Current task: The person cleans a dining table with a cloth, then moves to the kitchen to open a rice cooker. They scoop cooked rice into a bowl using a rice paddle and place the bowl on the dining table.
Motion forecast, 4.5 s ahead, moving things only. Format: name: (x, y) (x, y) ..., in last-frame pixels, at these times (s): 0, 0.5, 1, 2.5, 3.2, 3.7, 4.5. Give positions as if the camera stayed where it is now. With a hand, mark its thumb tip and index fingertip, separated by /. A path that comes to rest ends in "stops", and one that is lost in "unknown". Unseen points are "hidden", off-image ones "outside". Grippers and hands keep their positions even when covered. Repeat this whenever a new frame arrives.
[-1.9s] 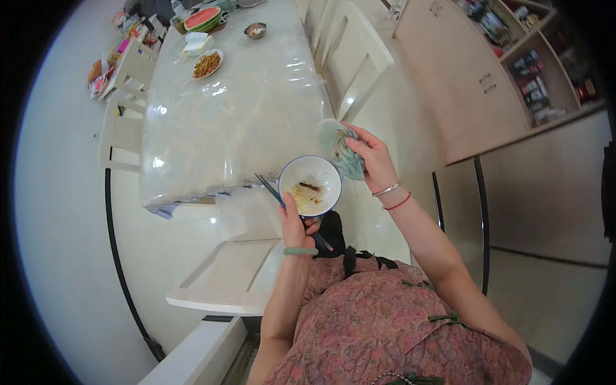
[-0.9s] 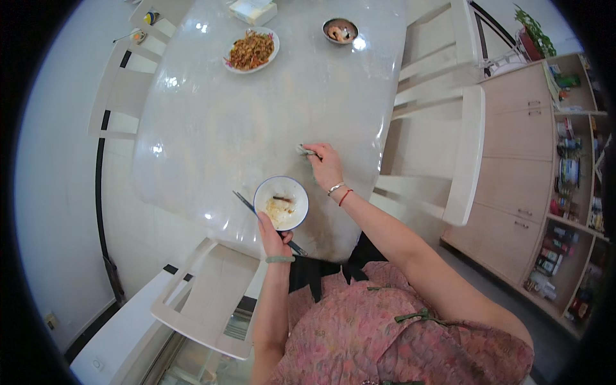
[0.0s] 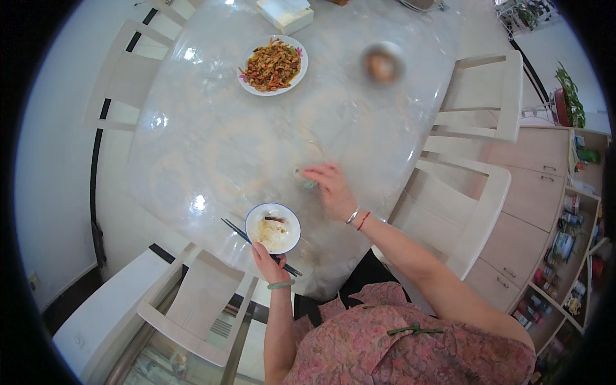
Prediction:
pair of dark chopsticks: (258, 245) (259, 247) (260, 250) (259, 247) (256, 251) (254, 249) (242, 263)
gray-green cleaning cloth: (309, 178) (315, 112) (298, 182) (288, 176) (306, 65) (295, 158) (348, 132)
left hand: (253, 242)/(264, 237) (245, 249)/(262, 238) (246, 252)/(262, 240) (248, 249)/(262, 240) (248, 252)/(259, 242) (246, 249)/(256, 239) (232, 262)/(241, 251)
right hand: (322, 183)/(307, 172) (321, 122)/(310, 106) (300, 115)/(296, 120) (306, 183)/(289, 175) (309, 73)/(302, 61) (306, 173)/(291, 160) (345, 146)/(344, 128)

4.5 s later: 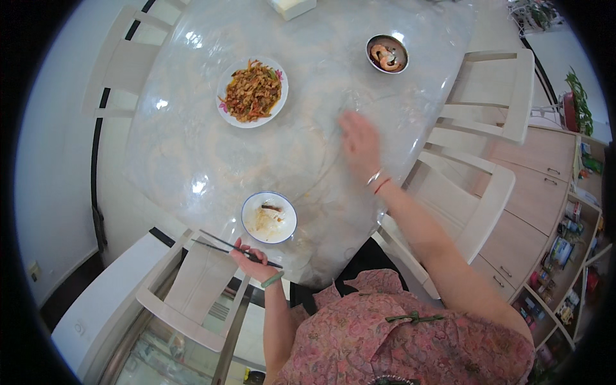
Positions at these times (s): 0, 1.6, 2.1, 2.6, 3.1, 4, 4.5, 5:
pair of dark chopsticks: (239, 251) (306, 176) (306, 172) (317, 163) (310, 183) (264, 210) (255, 206) (247, 212)
gray-green cleaning cloth: (347, 123) (326, 164) (369, 125) (383, 39) (351, 117) (308, 210) (310, 209) (319, 165)
left hand: (229, 251)/(238, 239) (323, 173)/(325, 179) (331, 169)/(323, 173) (325, 161)/(336, 168) (321, 182)/(327, 183) (274, 224)/(265, 215) (260, 219)/(253, 210) (259, 216)/(256, 209)
right hand: (344, 137)/(343, 119) (328, 145)/(327, 140) (371, 128)/(361, 112) (385, 49)/(379, 37) (355, 132)/(346, 118) (316, 221)/(303, 210) (317, 218)/(305, 209) (321, 181)/(314, 166)

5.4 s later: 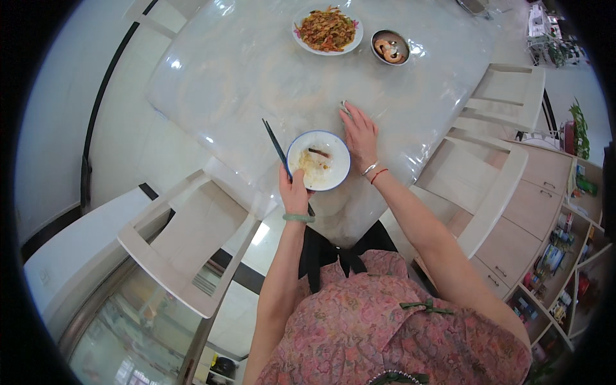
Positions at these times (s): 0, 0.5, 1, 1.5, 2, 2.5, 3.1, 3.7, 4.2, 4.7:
white bowl with blue rim: (319, 161) (289, 226) (296, 235) (298, 239) (287, 230) (284, 223) (305, 238) (305, 273) (263, 333) (252, 371)
pair of dark chopsticks: (286, 164) (258, 228) (274, 243) (278, 248) (267, 239) (263, 232) (283, 246) (290, 284) (265, 339) (263, 376)
gray-green cleaning cloth: (346, 110) (299, 141) (302, 200) (359, 168) (308, 135) (260, 162) (330, 224) (300, 279) (246, 346) (229, 369)
left hand: (299, 169)/(296, 159) (270, 231)/(268, 224) (277, 240)/(280, 235) (279, 243)/(284, 241) (269, 235)/(274, 231) (265, 228)/(270, 224) (287, 244)/(291, 238) (291, 284)/(294, 275) (263, 340)/(266, 333) (259, 377)/(259, 369)
right hand: (349, 129)/(342, 113) (313, 153)/(300, 145) (316, 209)/(303, 204) (360, 182)/(355, 166) (315, 152)/(306, 136) (278, 172)/(264, 168) (336, 221)/(323, 216) (297, 271)/(288, 267) (235, 343)/(232, 340) (220, 368)/(223, 368)

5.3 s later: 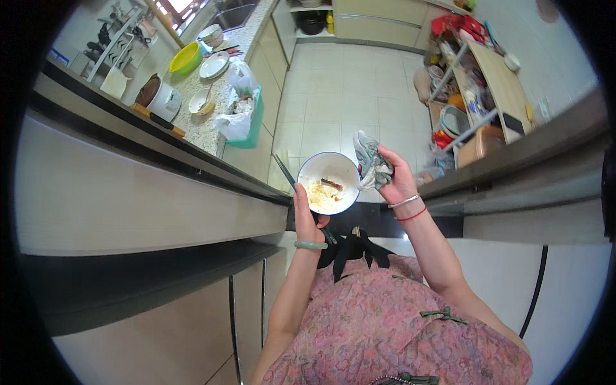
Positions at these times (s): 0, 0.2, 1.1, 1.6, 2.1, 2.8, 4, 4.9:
white bowl with blue rim: (328, 183) (307, 149) (231, 50) (227, 47) (229, 34) (234, 33) (236, 103) (239, 111)
pair of dark chopsticks: (297, 191) (280, 165) (221, 74) (221, 66) (220, 51) (218, 56) (223, 52) (223, 52)
gray-green cleaning cloth: (372, 162) (348, 127) (257, 44) (241, 46) stops
left hand: (295, 184)/(311, 184) (278, 156)/(292, 157) (219, 65)/(228, 67) (219, 61)/(226, 61) (220, 47)/(230, 48) (219, 49)/(226, 58) (235, 115)/(240, 119) (240, 116)/(242, 131)
right hand: (380, 149)/(367, 140) (354, 112)/(342, 108) (256, 34)/(250, 37) (240, 44)/(233, 42) (233, 30)/(235, 40) (237, 27)/(240, 36) (246, 110)/(250, 114) (250, 114)/(248, 117)

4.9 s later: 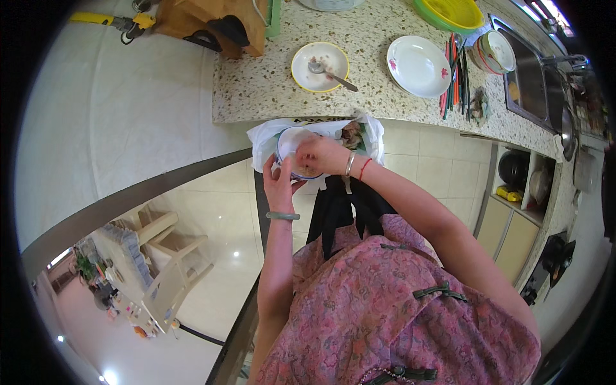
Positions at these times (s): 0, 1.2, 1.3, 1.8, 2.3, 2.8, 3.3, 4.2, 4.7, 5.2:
white bowl with blue rim: (300, 153) (291, 150) (291, 152) (406, 85) (418, 71) (432, 68) (432, 68) (432, 68) (432, 68) hidden
gray-green cleaning cloth: (479, 106) (479, 106) (479, 106) (479, 106) (479, 106) (479, 106) (477, 95) (518, 123) hidden hidden
left hand: (289, 159)/(278, 154) (279, 160)/(265, 153) (271, 164)/(271, 156) (373, 84)/(371, 78) (390, 65)/(384, 63) (414, 66)/(409, 46) (459, 117)/(472, 96) (540, 136)/(540, 120) (567, 147)/(564, 133) (574, 131)/(567, 136)
right hand: (303, 163)/(302, 158) (316, 135)/(320, 139) (313, 136)/(320, 146) (429, 84)/(423, 96) (439, 73)/(432, 83) (476, 87)/(476, 102) (466, 101)/(465, 107) (529, 121)/(519, 113) (571, 158)/(558, 145) (587, 167)/(578, 158)

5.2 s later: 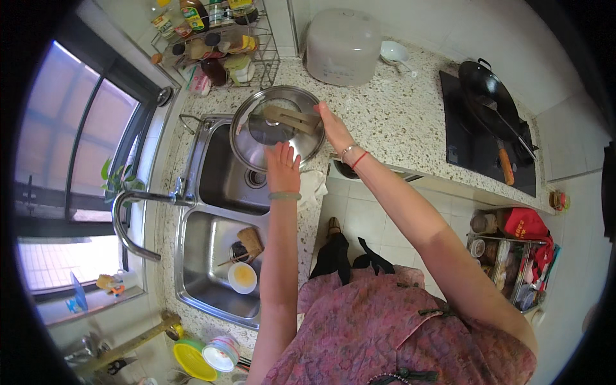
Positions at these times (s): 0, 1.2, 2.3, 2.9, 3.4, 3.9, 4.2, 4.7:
steel and glass wok lid: (278, 128) (296, 134) (499, 316) (526, 323) (524, 332) (525, 335) (524, 333) (539, 330)
left hand: (263, 150)/(282, 144) (290, 122)/(307, 121) (498, 313)/(493, 313) (521, 324)/(514, 329) (522, 335)/(514, 338) (521, 337)/(514, 340) (520, 336)/(512, 340) (544, 298)/(539, 304)
right hand: (322, 104)/(313, 113) (332, 123)/(315, 135) (489, 336)/(489, 324) (517, 340)/(518, 328) (516, 343)/(515, 335) (514, 345)/(515, 338) (511, 345)/(509, 339) (541, 329)/(541, 317)

